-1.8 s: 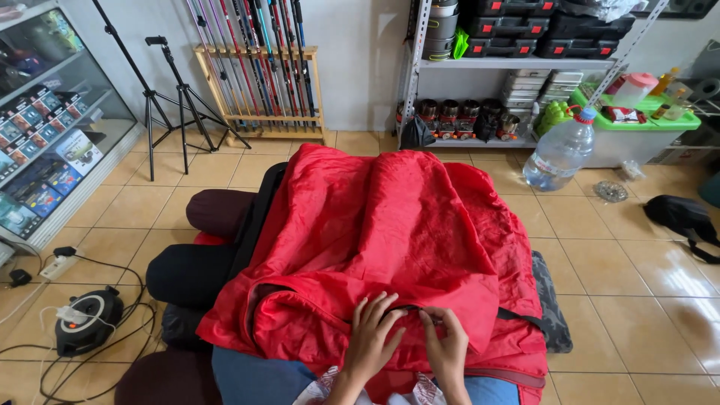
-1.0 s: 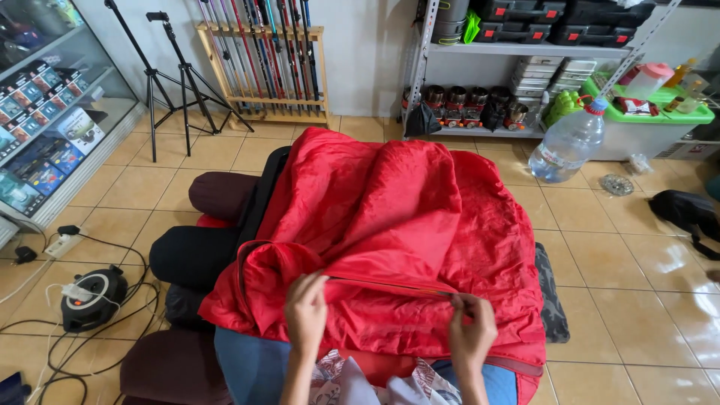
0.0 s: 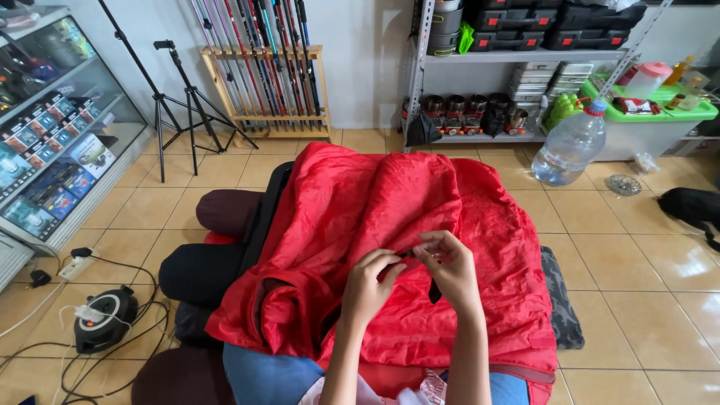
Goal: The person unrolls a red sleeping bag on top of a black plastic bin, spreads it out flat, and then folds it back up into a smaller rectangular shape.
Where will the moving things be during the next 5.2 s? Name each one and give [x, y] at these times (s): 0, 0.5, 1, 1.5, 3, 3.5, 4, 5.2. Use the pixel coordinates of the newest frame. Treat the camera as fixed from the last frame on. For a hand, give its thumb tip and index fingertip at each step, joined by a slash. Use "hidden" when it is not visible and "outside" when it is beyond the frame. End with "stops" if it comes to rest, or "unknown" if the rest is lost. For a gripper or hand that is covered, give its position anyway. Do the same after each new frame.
left hand: [404, 265]/[402, 261] [362, 255]/[360, 254] [307, 253]/[303, 251] [274, 268]/[260, 254] [276, 267]/[280, 257] [398, 271]/[399, 256] [379, 266]/[377, 264] [358, 306]/[361, 280]
right hand: [413, 251]/[419, 237] [421, 244]/[431, 244] [427, 244]/[435, 245] [424, 244]/[435, 245] [471, 244]/[483, 252] [414, 245]/[429, 250] [435, 242]/[449, 250] [436, 299]/[430, 296]

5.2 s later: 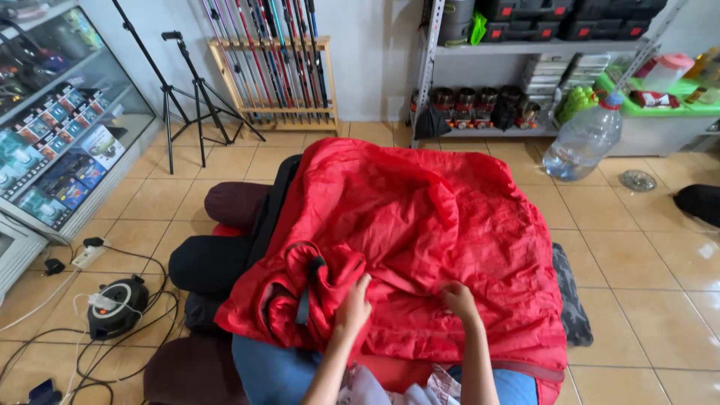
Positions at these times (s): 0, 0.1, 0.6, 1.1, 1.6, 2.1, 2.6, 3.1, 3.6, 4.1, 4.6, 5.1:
red sleeping bag with maroon lining: [396, 254] [395, 252] [348, 241] [337, 245] [350, 247] [352, 245] [357, 254] [361, 264] [368, 236] [371, 224] [369, 219] [373, 216]
left hand: [366, 300]/[369, 274] [349, 280]/[354, 259] [161, 176]/[127, 157] [125, 244]/[92, 246] [368, 291]/[362, 273] [286, 289]/[275, 271] [227, 306]/[210, 322] [207, 335]/[184, 332] [356, 249]/[353, 232] [371, 224]/[368, 204] [314, 200]/[306, 185] [319, 180]/[319, 167]
right hand: [444, 294]/[438, 291] [453, 291]/[450, 287] [456, 290]/[453, 287] [452, 290]/[450, 286] [396, 304]/[399, 291] [488, 289]/[506, 277] [537, 305]/[554, 325] [555, 324]/[581, 336] [422, 254]/[424, 235] [432, 233]/[436, 213] [475, 203]/[486, 192] [477, 185]/[481, 177]

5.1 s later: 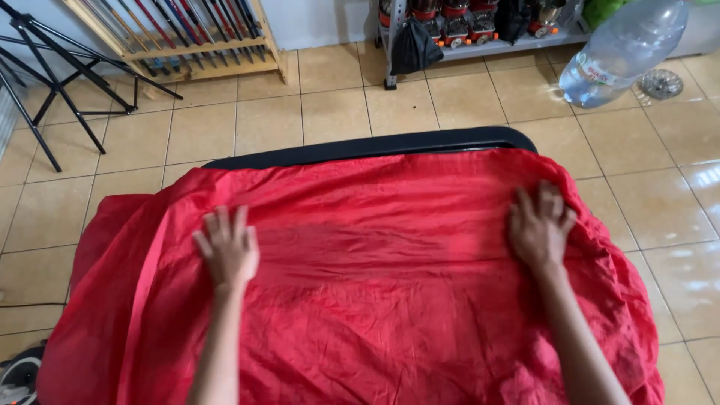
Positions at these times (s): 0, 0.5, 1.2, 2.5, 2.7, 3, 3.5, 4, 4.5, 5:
red sleeping bag with maroon lining: [349, 287] [349, 283] [338, 281] outside outside outside outside [304, 352] [320, 249] [291, 217]
left hand: [249, 227]/[242, 205] [179, 250]/[174, 246] [361, 300]/[361, 276] outside outside outside outside [81, 287]/outside [200, 223]/[139, 187] [125, 142]/[88, 123]
right hand: [513, 207]/[518, 189] [556, 223]/[568, 209] [410, 285]/[412, 254] outside outside outside [676, 333]/[687, 309] [558, 253]/[615, 226] [467, 211]/[483, 166] [508, 112]/[522, 83]

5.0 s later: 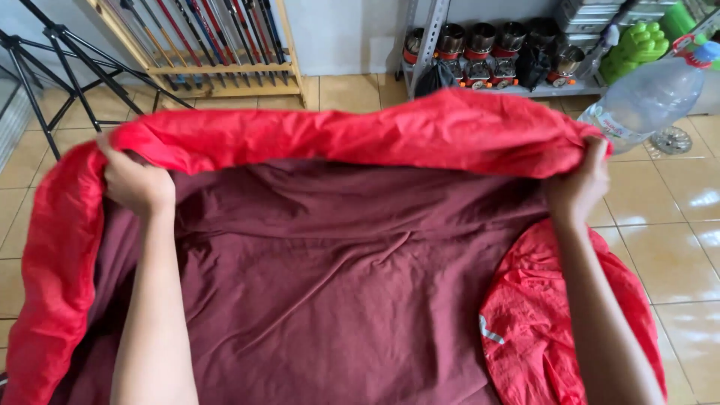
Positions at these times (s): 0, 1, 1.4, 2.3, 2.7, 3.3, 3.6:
red sleeping bag with maroon lining: [332, 259] [351, 380] outside outside [441, 384] [427, 341] [450, 364]
left hand: [167, 167]/[133, 146] outside outside [602, 404]/[583, 364] outside outside outside/[603, 397]
right hand: [562, 170]/[581, 145] outside outside outside outside outside outside

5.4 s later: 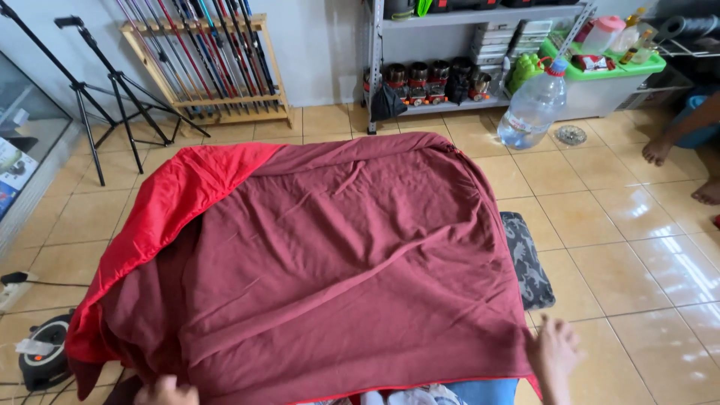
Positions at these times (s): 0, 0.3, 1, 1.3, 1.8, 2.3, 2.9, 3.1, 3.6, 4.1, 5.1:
red sleeping bag with maroon lining: [315, 270] [317, 266] [313, 263] [323, 256] [323, 252] [320, 232] [324, 218] [320, 212] [331, 200] [326, 199] [324, 250]
left hand: [191, 373]/[183, 358] [344, 329]/[350, 305] [322, 298]/[320, 281] [305, 279]/[303, 267] [215, 265]/[210, 264] [241, 227]/[242, 217] [235, 201]/[235, 202] [289, 187]/[290, 180] [262, 178]/[255, 165] [245, 163]/[234, 162] [245, 286]/[242, 267]
right hand: [523, 321]/[540, 316] [387, 307]/[386, 287] [429, 282]/[444, 262] [389, 280]/[389, 262] [474, 243]/[483, 226] [450, 223]/[457, 204] [434, 205]/[438, 192] [416, 193]/[422, 175] [413, 171]/[417, 159] [423, 154]/[432, 144] [472, 258]/[469, 243]

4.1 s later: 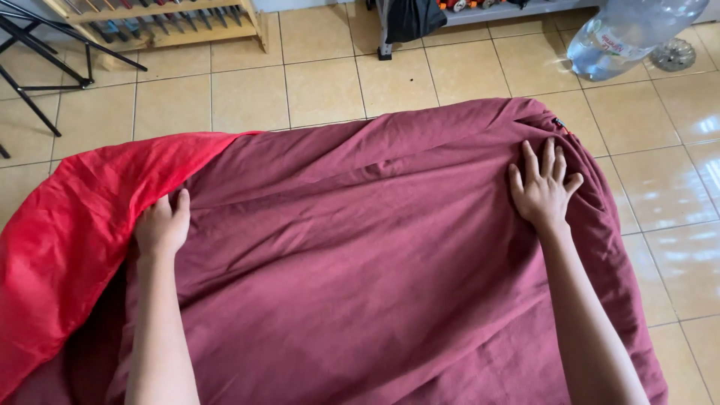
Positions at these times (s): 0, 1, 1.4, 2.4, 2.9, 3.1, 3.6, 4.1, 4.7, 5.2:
red sleeping bag with maroon lining: [338, 259] [347, 404] outside outside outside outside outside outside [379, 395] [357, 345]
left hand: [181, 194]/[164, 187] outside outside outside outside outside outside outside outside [132, 380]/[119, 388]
right hand: [509, 166]/[524, 142] [611, 400]/[603, 365] outside outside outside outside outside outside/[553, 387] [574, 296]/[586, 275] [549, 240]/[565, 235]

